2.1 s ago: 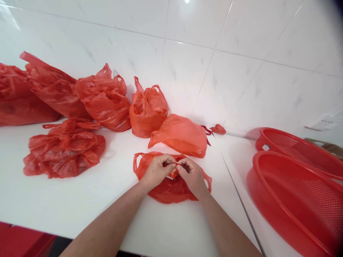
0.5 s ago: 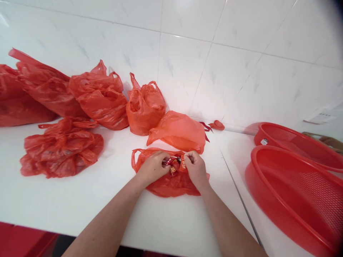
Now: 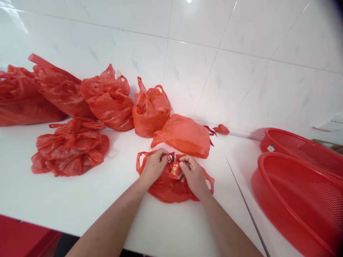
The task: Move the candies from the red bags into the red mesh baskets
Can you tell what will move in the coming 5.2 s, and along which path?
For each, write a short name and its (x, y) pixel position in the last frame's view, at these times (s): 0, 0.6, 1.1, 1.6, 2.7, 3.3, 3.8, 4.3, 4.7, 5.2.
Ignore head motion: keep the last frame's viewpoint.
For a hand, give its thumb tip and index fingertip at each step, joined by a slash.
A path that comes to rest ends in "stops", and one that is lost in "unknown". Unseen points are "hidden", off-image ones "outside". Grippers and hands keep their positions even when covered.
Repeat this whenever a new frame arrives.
red and white candy packet: (169, 158) (169, 157) (168, 157) (176, 160) (178, 164) (177, 167) (175, 171) stops
orange-red candy with gold lettering: (175, 170) (163, 177) (163, 177) (163, 177) hidden hidden hidden hidden hidden hidden
right hand: (181, 163)/(180, 162) (179, 175)/(177, 170) (185, 168)/(185, 168) (183, 165)/(186, 170) (182, 168)/(180, 167) (182, 166)/(180, 168) (180, 168)/(183, 172) (181, 167)/(185, 172) (182, 166)/(185, 172) (182, 165)/(183, 169)

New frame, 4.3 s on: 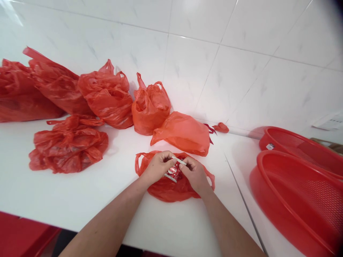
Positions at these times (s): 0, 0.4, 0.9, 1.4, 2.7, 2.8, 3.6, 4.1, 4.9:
red and white candy packet: (174, 170) (174, 170) (175, 168) (177, 177) (179, 175) (178, 175) (180, 177) (180, 178) (178, 169)

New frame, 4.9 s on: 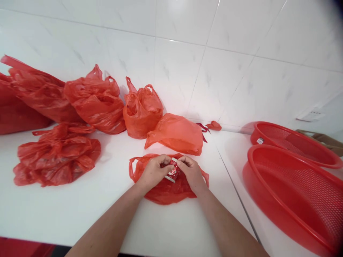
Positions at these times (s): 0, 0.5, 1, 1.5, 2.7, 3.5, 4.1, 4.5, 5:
red and white candy packet: (173, 171) (171, 174) (174, 168) (174, 166) (171, 165) (165, 167) (161, 159) stops
orange-red candy with gold lettering: hidden hidden hidden hidden (159, 178) (159, 178) (159, 178) (159, 178) (165, 171)
left hand: (173, 166)/(173, 166) (171, 164)/(172, 168) (174, 170)/(173, 173) (172, 162)/(173, 158) (170, 160)/(172, 159) (166, 171)/(173, 164) (160, 161)/(165, 158) (158, 161)/(164, 154) (159, 155)/(164, 154)
right hand: (178, 162)/(178, 165) (175, 165)/(175, 168) (179, 160)/(179, 164) (180, 159)/(181, 164) (178, 160)/(179, 166) (175, 174)/(175, 174) (178, 177)/(171, 170) (163, 181)/(155, 175) (173, 171)/(165, 168)

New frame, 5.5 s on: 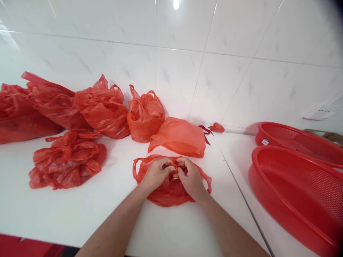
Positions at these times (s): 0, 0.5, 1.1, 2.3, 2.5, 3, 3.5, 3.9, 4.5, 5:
orange-red candy with gold lettering: (175, 166) (176, 165) (175, 167) (172, 169) (174, 172) (176, 170) (176, 166) (176, 167) (175, 174) (173, 174)
left hand: (173, 167)/(174, 170) (172, 164)/(174, 161) (175, 166)/(176, 168) (172, 163)/(171, 166) (174, 165)/(174, 167) (181, 176)/(174, 171) (175, 165)/(175, 168) (176, 165)/(176, 166) (172, 165)/(173, 169) (171, 164)/(171, 169)
right hand: (181, 169)/(177, 162) (181, 168)/(184, 173) (181, 166)/(181, 169) (184, 163)/(183, 171) (181, 165)/(183, 173) (181, 166)/(184, 174) (180, 165)/(179, 164) (180, 165)/(182, 171) (181, 166)/(185, 174) (181, 167)/(181, 173)

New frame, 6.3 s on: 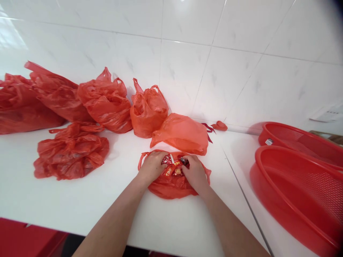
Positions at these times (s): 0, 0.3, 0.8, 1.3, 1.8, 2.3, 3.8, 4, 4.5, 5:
dark wrapped candy: (184, 162) (185, 161) (184, 161) (178, 166) (180, 165) (177, 162) (182, 167) (182, 169) (184, 163) (184, 164)
left hand: (165, 165)/(170, 156) (165, 163)/(170, 155) (172, 162)/(175, 158) (172, 162)/(176, 166) (179, 166)/(179, 160) (175, 164)/(175, 159) (167, 159)/(173, 158) (168, 161)/(173, 164) (169, 164)/(172, 156) (166, 162)/(171, 155)
right hand: (185, 165)/(182, 159) (188, 164)/(185, 156) (186, 165)/(184, 157) (182, 164)/(181, 159) (185, 161)/(184, 164) (184, 161)/(182, 164) (186, 162)/(184, 164) (186, 163)/(182, 162) (191, 160)/(185, 155) (190, 162)/(186, 158)

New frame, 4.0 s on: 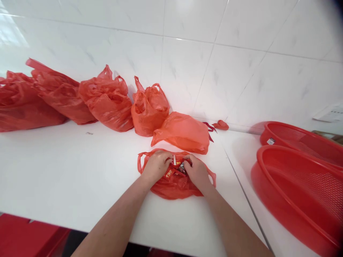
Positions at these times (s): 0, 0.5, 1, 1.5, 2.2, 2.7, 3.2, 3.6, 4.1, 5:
dark wrapped candy: (182, 168) (185, 161) (185, 162) (187, 163) (183, 165) hidden hidden hidden hidden hidden
left hand: (169, 160)/(173, 163) (169, 162)/(173, 155) (167, 161)/(172, 153) (166, 162)/(173, 154) (166, 160)/(172, 154) (167, 160)/(173, 154) (167, 158)/(172, 153) (167, 159)/(172, 155) (166, 159)/(171, 154) (178, 162)/(180, 158)
right hand: (187, 162)/(183, 161) (192, 158)/(185, 154) (190, 161)/(186, 156) (189, 163)/(183, 157) (182, 166)/(179, 165) (187, 160)/(184, 159) (185, 160)/(182, 160) (173, 174)/(168, 169) (174, 178)/(172, 177) (183, 161)/(184, 162)

